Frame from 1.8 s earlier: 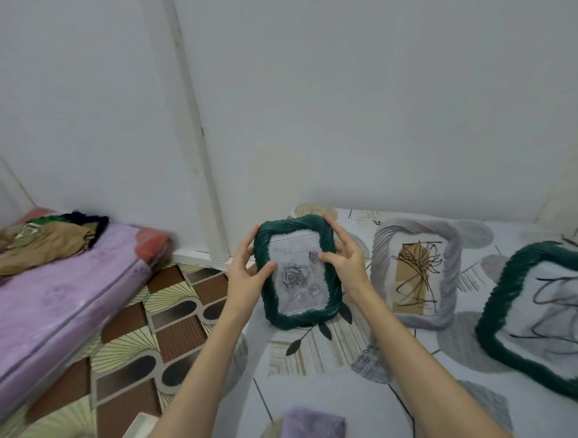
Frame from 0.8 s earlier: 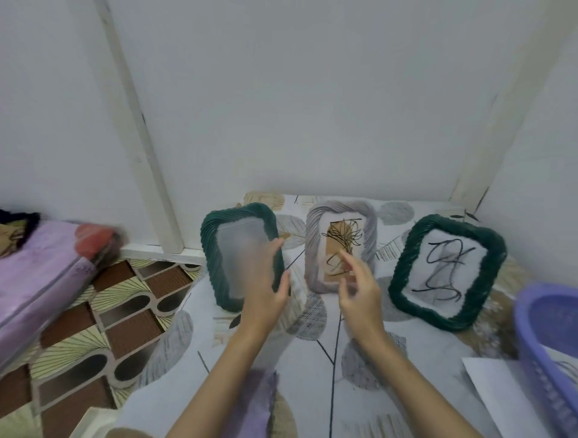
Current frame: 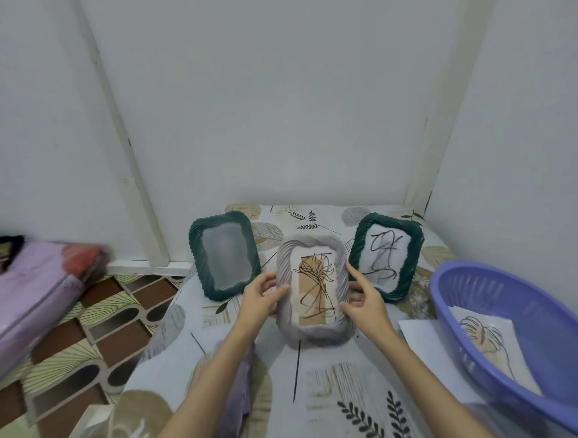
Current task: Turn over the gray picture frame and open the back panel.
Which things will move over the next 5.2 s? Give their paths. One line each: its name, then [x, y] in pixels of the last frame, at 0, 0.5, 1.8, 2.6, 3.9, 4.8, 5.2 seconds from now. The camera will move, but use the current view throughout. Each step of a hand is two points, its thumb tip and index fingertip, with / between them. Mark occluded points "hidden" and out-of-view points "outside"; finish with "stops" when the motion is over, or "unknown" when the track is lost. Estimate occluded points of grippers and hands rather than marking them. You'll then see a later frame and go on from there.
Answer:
gray picture frame: [313, 289] [368, 351] [342, 378] [342, 385] [342, 379] [363, 383] [363, 383]
brown cardboard back panel: hidden [367, 364] [342, 374] [341, 382] [341, 376] [327, 354] [289, 362]
drawing paper with plant sketch on ochre block: [314, 287] hidden hidden hidden hidden hidden [363, 379]
left hand: [288, 286]/[287, 275] [359, 342]/[362, 325] [314, 308]/[314, 307] [334, 426]/[322, 353] [327, 392]/[320, 374] [299, 362]/[298, 333] [262, 362]/[263, 336]
right hand: [340, 306]/[346, 264] [372, 289]/[385, 272] [361, 316]/[357, 308] [365, 429]/[357, 366] [362, 414]/[359, 382] [386, 382]/[389, 356] [416, 383]/[413, 380]

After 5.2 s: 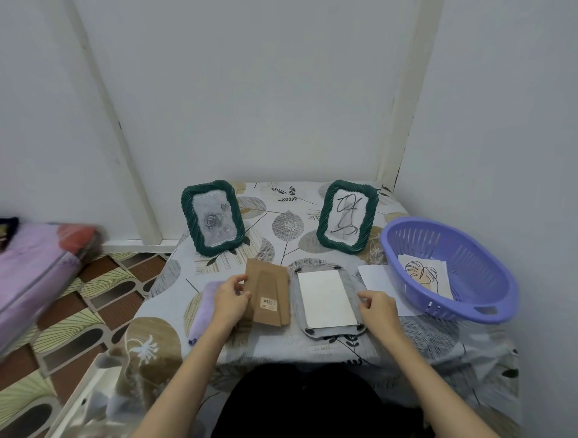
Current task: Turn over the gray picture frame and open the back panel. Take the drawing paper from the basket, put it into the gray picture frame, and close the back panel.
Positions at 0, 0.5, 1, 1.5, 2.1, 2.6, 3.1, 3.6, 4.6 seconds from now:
brown cardboard back panel: [266, 293] [265, 305] [259, 304] stops
drawing paper with plant sketch on ochre block: [326, 298] [326, 298] [316, 297] [337, 265] [383, 285] [390, 297] stops
drawing paper with monstera leaf: [425, 276] [425, 276] [425, 276] [425, 276] [425, 276] [425, 276] [424, 274] [424, 241] [311, 287]
left hand: [245, 293]/[245, 276] [280, 307]/[268, 287] [293, 304]/[291, 289] [324, 279]/[323, 255] [363, 281]/[358, 268] [376, 278]/[370, 268] [404, 268]/[391, 249] [395, 245]/[391, 234] [300, 303]/[291, 271]
right hand: [365, 305]/[364, 304] [355, 304]/[350, 297] [332, 308]/[339, 312] [362, 274]/[366, 269] [430, 282]/[423, 268] [416, 295]/[414, 280] [432, 303]/[447, 288] [436, 244]/[434, 251] [333, 301]/[327, 284]

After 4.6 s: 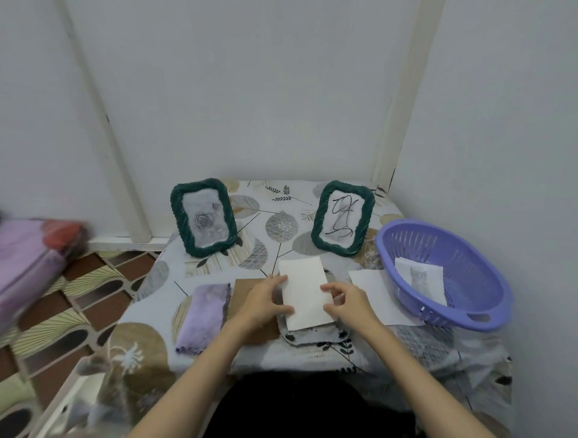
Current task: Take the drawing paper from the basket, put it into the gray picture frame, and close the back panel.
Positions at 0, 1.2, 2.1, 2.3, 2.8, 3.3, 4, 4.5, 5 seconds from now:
brown cardboard back panel: [250, 307] [250, 307] [259, 285] [289, 276] [311, 294] [310, 298] [311, 299] [311, 304] [300, 306]
drawing paper with monstera leaf: [305, 293] [308, 303] [313, 307] [313, 307] hidden hidden hidden hidden hidden
left hand: [293, 308]/[285, 274] [298, 318]/[284, 286] [266, 280]/[250, 269] [296, 266]/[280, 260] [300, 297]/[287, 273] [294, 308]/[285, 277] [295, 308]/[286, 276] [296, 307]/[289, 286] [284, 308]/[279, 286]
right hand: [327, 307]/[321, 289] [319, 313]/[319, 294] [321, 309]/[320, 286] [315, 276]/[319, 257] [324, 305]/[331, 268] [326, 307]/[330, 271] [325, 311]/[330, 292] [325, 310]/[328, 303] [314, 313]/[321, 306]

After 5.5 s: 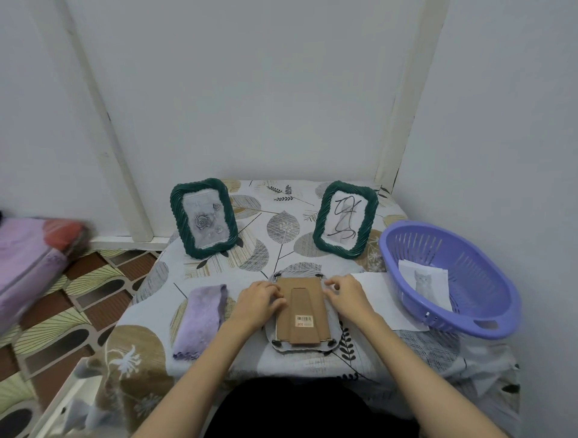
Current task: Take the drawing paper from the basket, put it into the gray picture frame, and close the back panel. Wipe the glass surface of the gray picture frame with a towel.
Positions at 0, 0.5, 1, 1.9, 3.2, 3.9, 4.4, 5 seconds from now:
gray picture frame: [303, 312] [300, 302] [302, 304] [300, 324] [300, 321] [321, 286] [295, 305] [294, 314]
left hand: [285, 297]/[280, 294] [286, 296]/[279, 269] [285, 297]/[283, 277] [286, 344]/[285, 329] [287, 333]/[287, 325] [278, 288]/[282, 285] [299, 347]/[269, 305] [190, 311]/[176, 298]
right hand: [324, 290]/[324, 286] [316, 289]/[314, 272] [317, 286]/[315, 270] [326, 336]/[317, 325] [326, 336]/[320, 331] [317, 297]/[319, 262] [317, 324]/[329, 311] [313, 340]/[329, 315]

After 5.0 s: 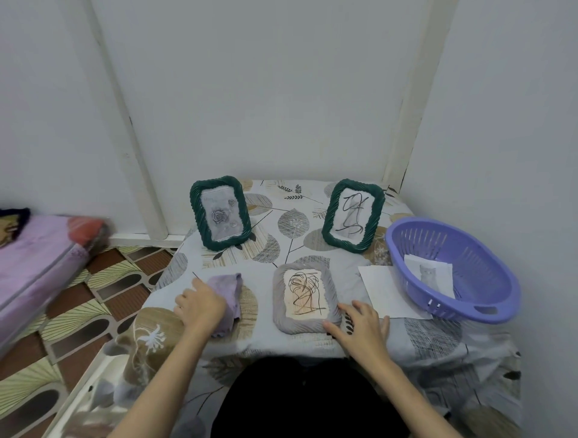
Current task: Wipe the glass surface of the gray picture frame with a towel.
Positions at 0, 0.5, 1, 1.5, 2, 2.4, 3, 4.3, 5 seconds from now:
drawing paper with monstera leaf: [305, 294] [305, 294] [305, 294] [294, 302] [294, 301] [296, 300] [303, 289] stops
folded lilac towel: [224, 301] [282, 286] [312, 291] [291, 283] [291, 282] [294, 282] [303, 308] [315, 312] [317, 299]
left hand: [209, 295]/[196, 283] [281, 276]/[267, 251] [276, 282]/[275, 270] [283, 292]/[282, 277] stops
right hand: [322, 322]/[337, 303] [295, 271]/[305, 256] [307, 295]/[314, 272] [305, 295]/[292, 280] [308, 292]/[298, 278] [301, 289]/[290, 278] [323, 330]/[297, 310] [336, 326]/[306, 312] [312, 299]/[305, 287]

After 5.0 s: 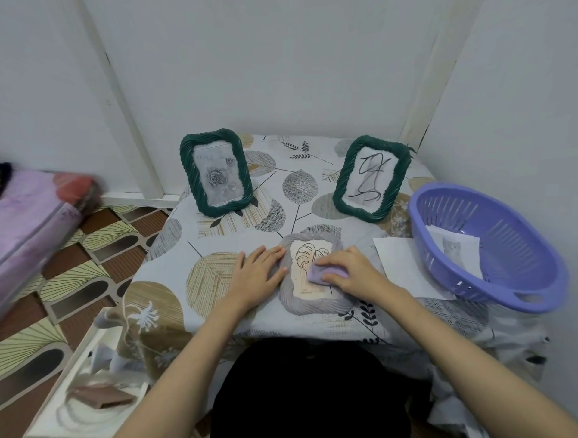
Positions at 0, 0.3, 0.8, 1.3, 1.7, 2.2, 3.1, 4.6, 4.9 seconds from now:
gray picture frame: [313, 273] [315, 273] [315, 271] [315, 271] [314, 272] [313, 274] [314, 288] [321, 236] [316, 233]
drawing paper with monstera leaf: [312, 269] [312, 270] [313, 269] [312, 268] [311, 267] [308, 266] hidden [320, 234] [316, 230]
folded lilac towel: [327, 274] [330, 270] [332, 267] [327, 261] [329, 272] [304, 272] [326, 262] [216, 269] [216, 269]
left hand: [289, 268]/[285, 248] [290, 267]/[286, 248] [289, 268]/[285, 247] [288, 267]/[285, 248] [288, 267]/[285, 248] [275, 260]/[285, 247] [317, 247]/[312, 253] [292, 226]/[281, 186] [288, 223]/[279, 183]
right hand: [322, 275]/[314, 262] [325, 270]/[315, 256] [330, 266]/[317, 257] [326, 267]/[318, 251] [328, 279]/[319, 261] [298, 280]/[293, 265] [325, 257]/[325, 255] [339, 238]/[348, 209] [334, 231]/[344, 194]

